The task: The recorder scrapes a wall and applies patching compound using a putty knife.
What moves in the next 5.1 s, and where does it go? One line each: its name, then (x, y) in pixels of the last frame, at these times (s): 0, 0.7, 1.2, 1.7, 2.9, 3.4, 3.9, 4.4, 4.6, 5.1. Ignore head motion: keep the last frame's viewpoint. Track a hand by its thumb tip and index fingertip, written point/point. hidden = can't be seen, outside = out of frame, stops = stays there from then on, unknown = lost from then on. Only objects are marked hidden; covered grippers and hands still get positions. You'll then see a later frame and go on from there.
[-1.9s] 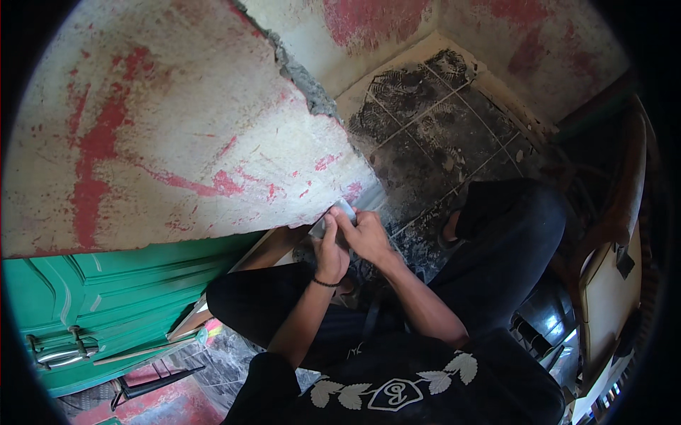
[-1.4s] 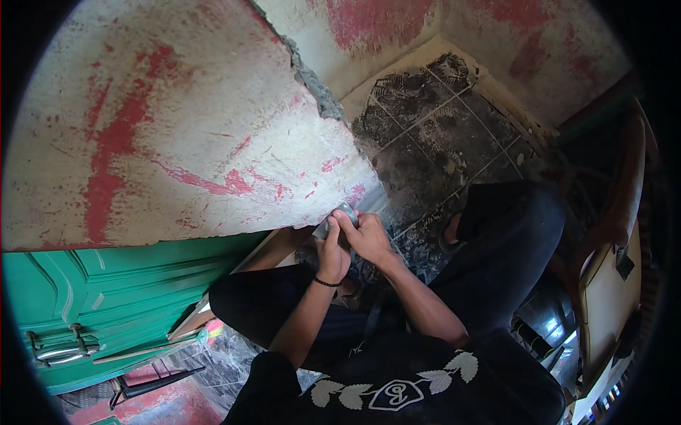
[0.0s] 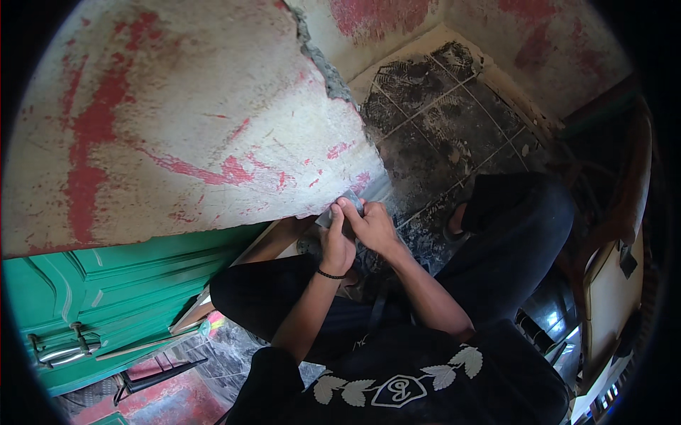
metal putty knife with orange and black handle: (347, 216) (342, 214) (347, 216) (349, 214) (348, 213) (353, 209) (356, 208) (377, 215) (373, 229) (370, 230)
left hand: (333, 206)/(343, 195) (331, 205)/(344, 194) (331, 205)/(343, 195) (333, 205)/(342, 195) (338, 202)/(345, 194) (341, 198)/(351, 189) (345, 200)/(352, 190) (369, 201)/(382, 204) (357, 195)/(372, 197) (363, 197)/(372, 199)
right hand: (339, 203)/(357, 224) (338, 201)/(358, 221) (340, 201)/(359, 224) (340, 202)/(359, 222) (346, 198)/(362, 228) (348, 195)/(364, 220) (351, 195)/(368, 221) (374, 220)/(379, 223) (371, 242)/(368, 225) (363, 235)/(360, 229)

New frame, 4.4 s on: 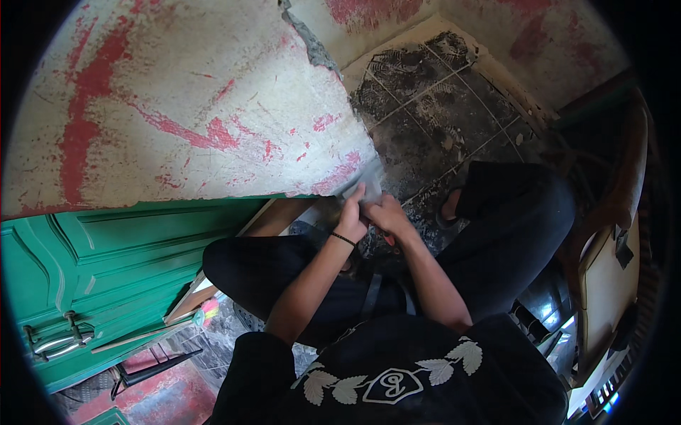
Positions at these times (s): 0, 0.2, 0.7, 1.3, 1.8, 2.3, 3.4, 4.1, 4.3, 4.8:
metal putty knife with orange and black handle: (368, 199) (364, 212) (361, 213) (365, 206) (360, 213) (362, 208) (362, 208) (363, 203) (373, 199) (359, 215)
left hand: (360, 184)/(374, 187) (348, 178)/(364, 180) (354, 180)/(363, 182) (359, 178)/(369, 183) (355, 181)/(364, 186) (356, 178)/(363, 182) (356, 170)/(363, 172) (360, 172)/(366, 174) (365, 174)/(372, 179) (356, 178)/(361, 182)
right hand: (365, 203)/(371, 206) (362, 224)/(358, 208) (353, 217)/(350, 211) (359, 205)/(358, 205) (356, 212)/(354, 212) (359, 212)/(357, 213) (356, 211)/(359, 218) (357, 200)/(361, 212) (360, 196)/(362, 205) (352, 210)/(354, 217)

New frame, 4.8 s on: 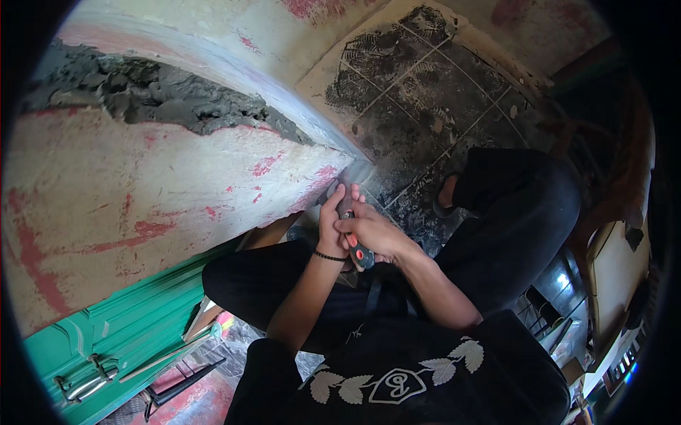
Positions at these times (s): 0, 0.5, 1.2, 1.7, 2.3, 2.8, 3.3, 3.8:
metal putty knife with orange and black handle: (349, 222) (348, 226) (351, 213) (351, 213) (354, 209) (356, 209) (356, 203) (359, 200)
left hand: (342, 183)/(349, 185) (338, 186)/(345, 184) (343, 185)/(348, 184) (340, 185)/(349, 184) (345, 182)/(353, 182) (349, 176)/(359, 178) (350, 177)/(362, 181) (353, 179)/(366, 183)
right hand: (339, 220)/(343, 226) (337, 229)/(343, 234) (340, 217)/(343, 224) (340, 214)/(342, 222) (342, 211)/(344, 221) (347, 206)/(348, 215) (346, 206)/(346, 215) (346, 202)/(344, 207)

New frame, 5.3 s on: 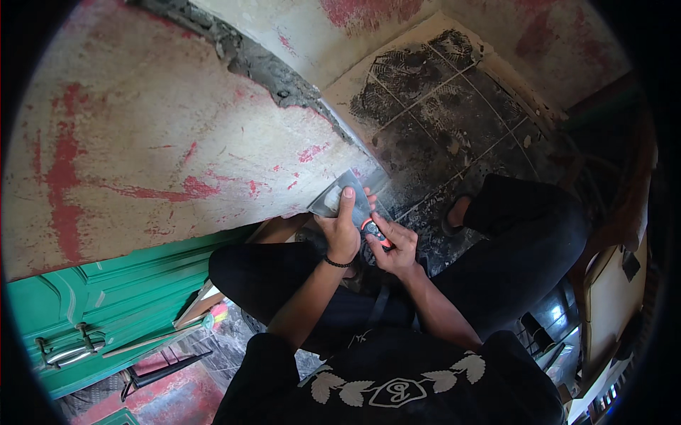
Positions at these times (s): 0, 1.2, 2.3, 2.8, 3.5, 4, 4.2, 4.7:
metal putty knife with orange and black handle: (352, 210) (350, 208) (359, 193) (350, 214) (349, 213) (345, 197) (343, 203) (352, 207)
left hand: (347, 188)/(350, 182) (343, 184)/(350, 182) (351, 173)/(363, 170) (342, 192)/(353, 190) (339, 189)/(353, 188) (333, 170)/(354, 168) (333, 182)/(352, 180) (334, 185)/(357, 185)
right hand: (369, 236)/(373, 213) (369, 240)/(373, 215) (376, 222)/(381, 198) (366, 239)/(369, 217) (366, 238)/(370, 214) (370, 234)/(376, 201) (365, 235)/(369, 208) (368, 238)/(371, 211)

